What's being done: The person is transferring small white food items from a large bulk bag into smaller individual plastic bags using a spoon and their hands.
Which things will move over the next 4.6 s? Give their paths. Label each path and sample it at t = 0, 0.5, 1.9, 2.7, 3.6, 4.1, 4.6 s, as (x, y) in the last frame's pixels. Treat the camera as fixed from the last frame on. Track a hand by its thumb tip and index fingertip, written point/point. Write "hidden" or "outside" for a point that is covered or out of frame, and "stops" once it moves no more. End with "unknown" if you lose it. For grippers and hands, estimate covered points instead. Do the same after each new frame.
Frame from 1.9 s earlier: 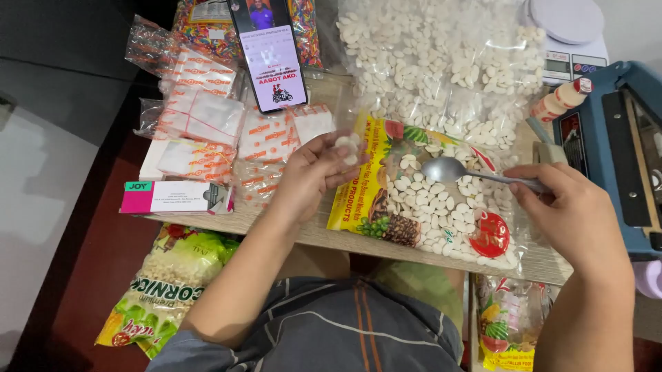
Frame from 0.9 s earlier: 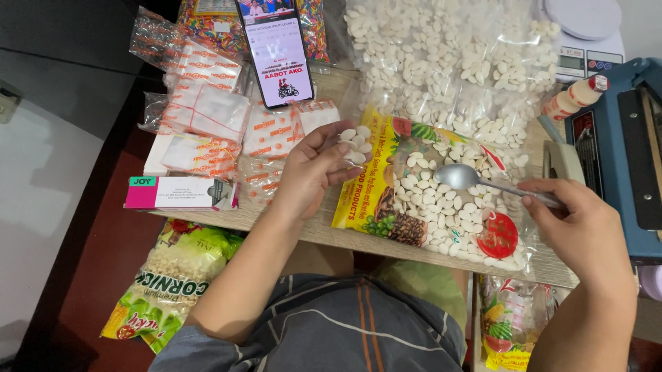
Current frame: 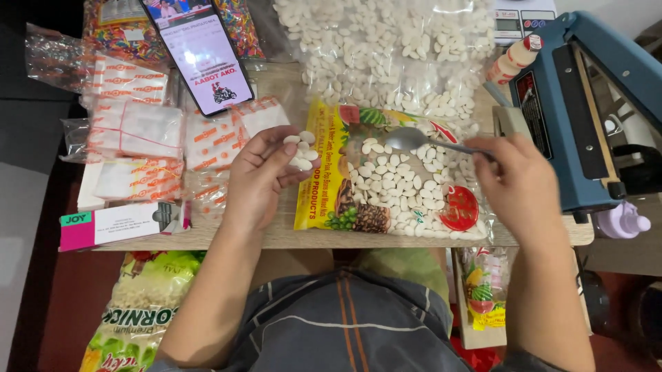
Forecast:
metal spoon: (442, 145) (423, 137) (417, 157) (439, 128) (410, 136) (402, 129) (402, 127)
small clear plastic bag for seeds: (302, 147) (303, 148) (312, 154) (334, 175) (331, 173) (325, 169) (328, 168)
left hand: (292, 148)/(295, 133) (296, 149)/(297, 135) (302, 155)/(305, 136) (328, 182)/(332, 161) (326, 180)/(331, 157) (306, 156)/(322, 150) (317, 174)/(324, 148)
right hand: (480, 157)/(469, 143) (459, 151)/(447, 138) (455, 161)/(437, 158) (490, 129)/(467, 126) (458, 139)/(435, 129) (447, 129)/(430, 125) (448, 127)/(430, 122)

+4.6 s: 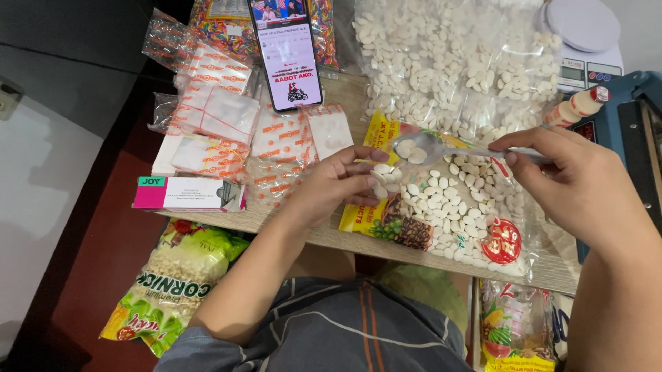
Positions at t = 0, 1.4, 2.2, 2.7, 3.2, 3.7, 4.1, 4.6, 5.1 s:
metal spoon: (468, 151) (469, 153) (466, 152) (518, 174) (509, 177) (520, 183) (506, 186) (523, 191) (505, 184)
right hand: (516, 158)/(497, 151) (519, 162)/(494, 153) (513, 162)/(495, 157) (564, 184)/(550, 171) (546, 184)/(532, 177) (563, 190)/(549, 182) (547, 193)/(529, 187) (569, 198)/(548, 189) (546, 190)/(530, 183)

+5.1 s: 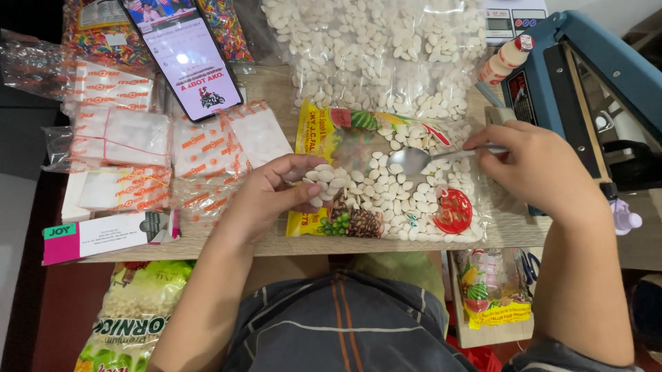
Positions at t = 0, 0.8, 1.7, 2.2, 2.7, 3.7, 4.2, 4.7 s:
metal spoon: (446, 155) (429, 147) (473, 78) (366, 104) (406, 80) (463, 47) outside (534, 96)
small clear plastic bag for seeds: (330, 180) (332, 180) (321, 170) (359, 161) (381, 136) (491, 78) (483, 91) (483, 91)
left hand: (318, 191)/(323, 164) (321, 194)/(325, 167) (309, 188)/(310, 157) (353, 186)/(353, 160) (335, 179)/(330, 155) (299, 176)/(303, 163) (293, 172)/(301, 161) (265, 189)/(256, 153)
right hand: (484, 154)/(469, 150) (467, 138)/(443, 140) (536, 100)/(529, 78) (384, 152)/(388, 146) (428, 119)/(416, 110) (505, 58)/(499, 46) (535, 18)/(539, 11) (585, 168)/(565, 160)

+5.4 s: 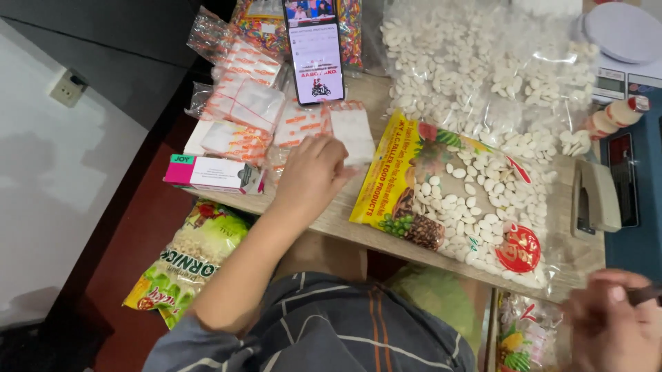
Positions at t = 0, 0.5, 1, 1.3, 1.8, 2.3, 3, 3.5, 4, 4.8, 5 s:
metal spoon: (647, 293) (495, 250) (487, 254) (483, 261) (523, 209) (525, 208) (515, 218) (540, 191) (529, 147) (535, 193) (532, 192)
small clear plastic bag for seeds: (352, 160) (422, 269) (430, 273) (429, 274) (408, 199) (407, 178) (418, 188) (426, 184) (432, 174) (420, 165) (415, 161)
left hand: (358, 172)/(337, 167) (407, 261)/(407, 254) (414, 262)/(417, 270) (415, 269)/(418, 272) (395, 196)/(401, 202) (389, 184)/(392, 178) (398, 189)/(400, 185) (407, 188)/(411, 181) (421, 188)/(432, 169) (415, 175)/(425, 161) (396, 155)/(415, 150)
right hand: (610, 287)/(600, 280) (436, 286)/(446, 269) (450, 274)/(457, 282) (447, 266)/(457, 283) (551, 241)/(542, 229) (555, 217)/(565, 210) (549, 225)/(545, 221) (587, 195)/(579, 194) (579, 143)/(588, 146) (577, 196)/(577, 190) (573, 196)/(573, 190)

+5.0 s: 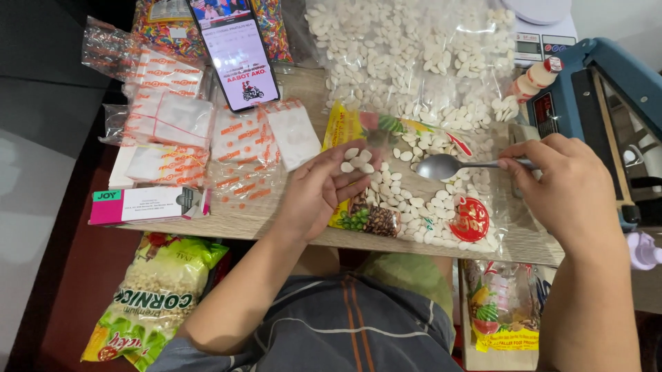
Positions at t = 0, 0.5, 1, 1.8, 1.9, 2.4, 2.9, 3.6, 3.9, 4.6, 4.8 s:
metal spoon: (475, 165) (467, 167) (468, 166) (448, 175) (449, 176) (465, 168) (467, 168) (460, 175) (475, 161) (425, 179) (485, 136)
small clear plastic bag for seeds: (361, 156) (359, 159) (346, 162) (339, 184) (345, 199) (355, 212) (350, 196) (355, 209) (359, 211) (370, 204) (347, 180)
left hand: (341, 154)/(359, 144) (351, 166)/(362, 145) (342, 168)/(347, 148) (346, 189)/(351, 171) (352, 200)/(363, 189) (367, 223)/(376, 210) (349, 204)/(358, 190) (358, 215)/(368, 204) (362, 219)/(372, 205) (368, 217)/(381, 199) (349, 194)/(358, 173)
right hand: (510, 164)/(509, 158) (499, 165)/(500, 159) (494, 163)/(499, 159) (477, 173)/(476, 175) (477, 175)/(476, 176) (507, 159)/(503, 161) (499, 163)/(504, 160) (486, 169)/(485, 171) (518, 156)/(521, 158) (452, 184)/(471, 176) (536, 137)/(545, 134)

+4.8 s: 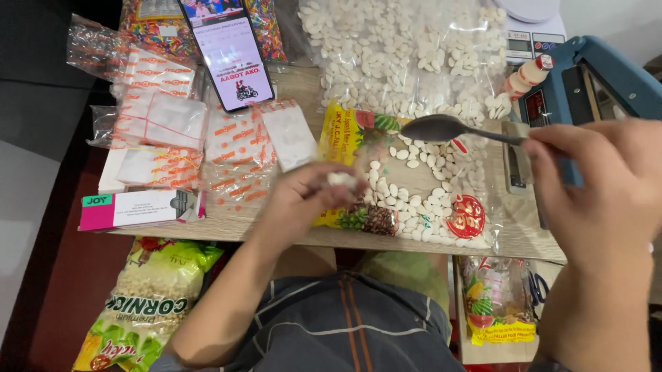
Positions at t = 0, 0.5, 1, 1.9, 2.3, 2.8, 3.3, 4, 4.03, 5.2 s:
metal spoon: (481, 133) (417, 151) (431, 160) (434, 146) (465, 130) (436, 144) (437, 150) (451, 132) (454, 129) (458, 125)
small clear plastic bag for seeds: (344, 179) (325, 166) (330, 173) (342, 189) (321, 161) (318, 162) (330, 174) (335, 183) (336, 182) (393, 194)
left hand: (347, 193)/(355, 172) (328, 171)/(336, 153) (334, 177)/(343, 162) (350, 200)/(358, 182) (326, 170)/(328, 149) (328, 172)/(331, 149) (340, 186)/(345, 163) (347, 197)/(353, 174) (347, 197)/(353, 174) (375, 177)/(405, 189)
right hand: (531, 134)/(540, 130) (445, 145)/(446, 143) (456, 153)/(456, 154) (476, 136)/(479, 138) (504, 122)/(515, 123) (464, 137)/(467, 135) (466, 144)/(467, 140) (486, 126)/(487, 127) (488, 123)/(489, 124) (414, 179)/(415, 174)

